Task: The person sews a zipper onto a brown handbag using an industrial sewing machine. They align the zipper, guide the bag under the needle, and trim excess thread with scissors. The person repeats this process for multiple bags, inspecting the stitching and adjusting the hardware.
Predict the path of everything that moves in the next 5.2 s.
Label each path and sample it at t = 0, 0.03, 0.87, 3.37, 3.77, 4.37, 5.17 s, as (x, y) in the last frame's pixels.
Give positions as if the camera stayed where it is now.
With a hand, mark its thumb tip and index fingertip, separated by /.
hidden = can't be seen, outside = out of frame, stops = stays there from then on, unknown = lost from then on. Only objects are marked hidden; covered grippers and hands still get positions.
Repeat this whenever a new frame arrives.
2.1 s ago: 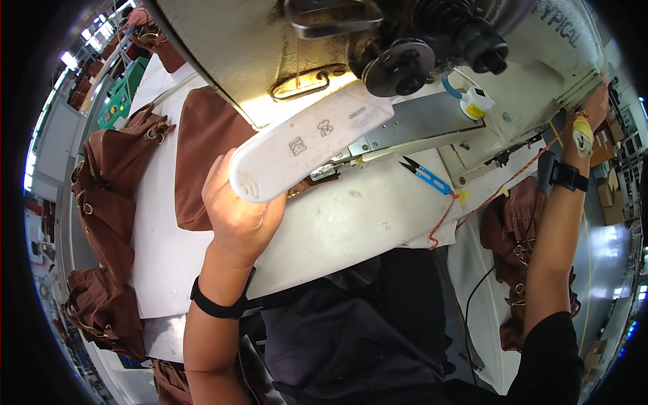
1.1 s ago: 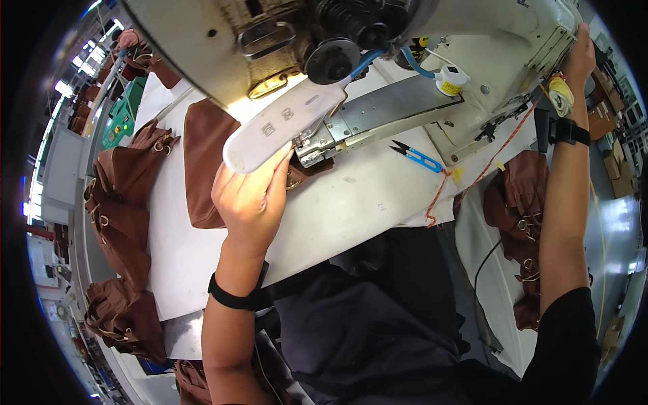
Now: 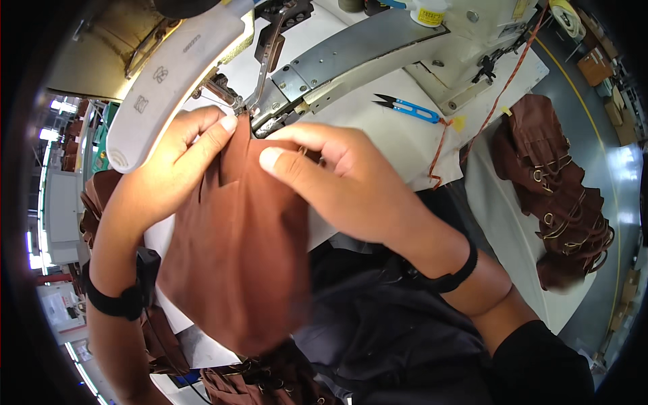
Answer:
brown handbag: (243, 238) (253, 242) (283, 242) (299, 239) (295, 239) (292, 249) (294, 240)
left hand: (229, 121)/(227, 140) (230, 122)/(230, 143) (238, 129)/(247, 137) (222, 139)/(231, 149) (229, 135)/(246, 153) (228, 137)/(242, 153) (257, 154)/(237, 168)
right hand: (266, 162)/(276, 178) (272, 154)/(278, 169) (305, 138)/(308, 123) unknown

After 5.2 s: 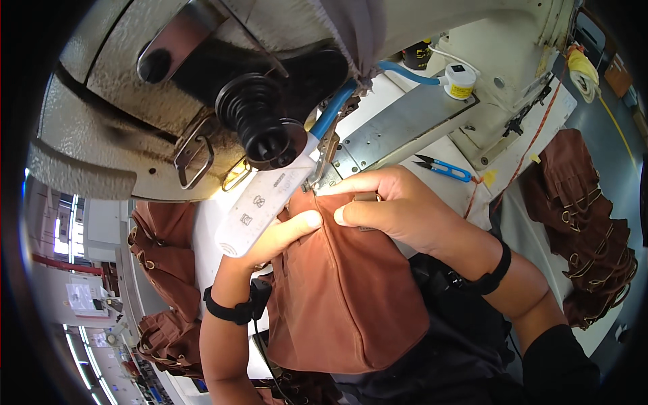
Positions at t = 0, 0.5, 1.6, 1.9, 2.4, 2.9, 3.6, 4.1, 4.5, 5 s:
brown handbag: (342, 283) (338, 280) (338, 275) (338, 273) (332, 271) (338, 270) (340, 258) (332, 268) stops
left hand: (315, 213)/(295, 218) (327, 210)/(307, 187) (325, 210)/(313, 142) (327, 210)/(313, 140) (317, 204)/(309, 151) (314, 205)/(293, 153) (321, 193)/(317, 168) (310, 197)/(305, 176) (312, 192)/(318, 160) (320, 207)/(313, 152)
right hand: (342, 216)/(320, 198) (345, 191)/(356, 172) (339, 178)/(336, 158) (336, 177)/(338, 163) (336, 180)/(343, 170) (333, 180)/(341, 169) unknown

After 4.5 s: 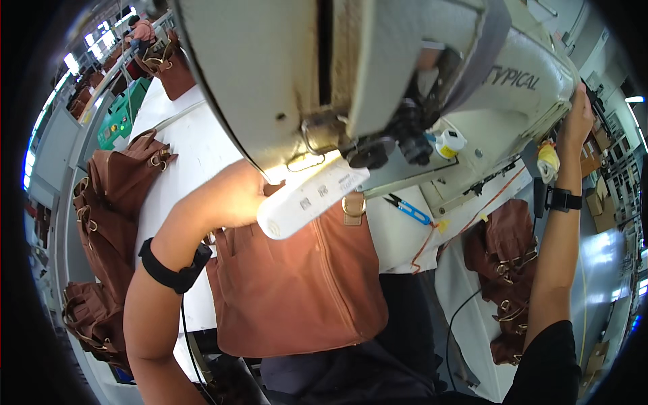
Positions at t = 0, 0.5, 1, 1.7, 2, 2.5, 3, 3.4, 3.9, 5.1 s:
brown handbag: (300, 275) (302, 276) (300, 274) (289, 270) (301, 275) (287, 264) (237, 210) (249, 215) (248, 205) (256, 218)
sewing machine handwheel: (573, 86) (573, 84) (573, 87) (544, 73) (548, 76) (562, 85) (569, 96) (569, 96) hidden hidden
left hand: (298, 199)/(307, 172) (304, 215)/(307, 162) (307, 216)/(300, 177) (301, 214)/(302, 163) (278, 264)/(258, 225) (256, 339)/(236, 318) (302, 262)/(290, 221) (282, 238)/(289, 202) (282, 232)/(290, 198) (289, 253)/(295, 208)
right hand: (582, 84)/(572, 78) (579, 91)/(567, 86) (578, 100)/(560, 92) (560, 77)/(549, 81) (564, 86)/(549, 86) (570, 91)/(561, 86) (602, 145)/(597, 127) (313, 188)/(328, 179) (337, 236)/(337, 212) (319, 234)/(299, 227)

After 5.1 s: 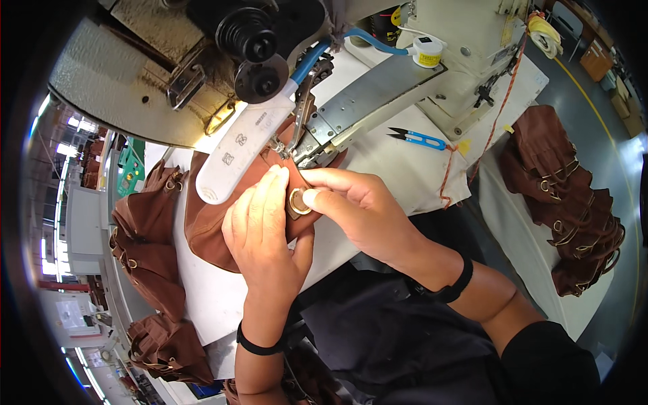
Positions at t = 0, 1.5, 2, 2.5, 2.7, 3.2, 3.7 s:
brown handbag: (248, 197) (246, 186) (245, 182) (240, 195) (243, 197) (245, 213) (239, 211)
left hand: (299, 221)/(282, 174) (290, 192)/(276, 183) (285, 189)/(280, 183) (285, 193)/(279, 186) (287, 195)/(278, 188) (291, 196)/(283, 189) (290, 187)/(283, 185)
right hand: (311, 192)/(293, 192) (312, 199)/(302, 184) (309, 196)/(312, 187) (316, 206)/(323, 199) (314, 199)/(310, 197) (319, 201)/(308, 205) (315, 196)/(308, 199)

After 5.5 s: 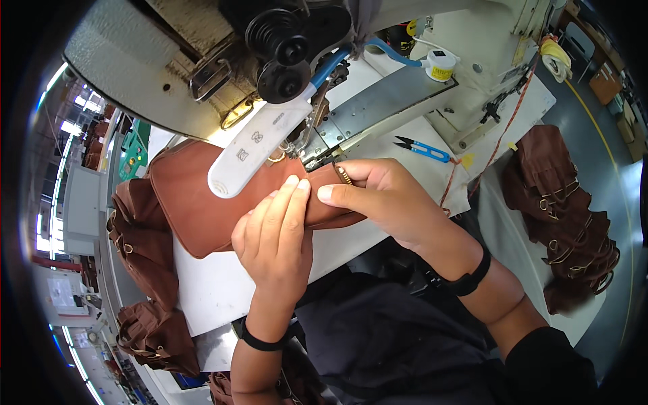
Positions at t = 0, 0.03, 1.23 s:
brown handbag: (248, 200) (249, 200) (233, 174)
left hand: (300, 211)/(304, 183) (301, 211)/(303, 184) (291, 201)/(299, 167)
right hand: (327, 191)/(310, 189) (327, 191)/(309, 189) (343, 141)/(333, 137)

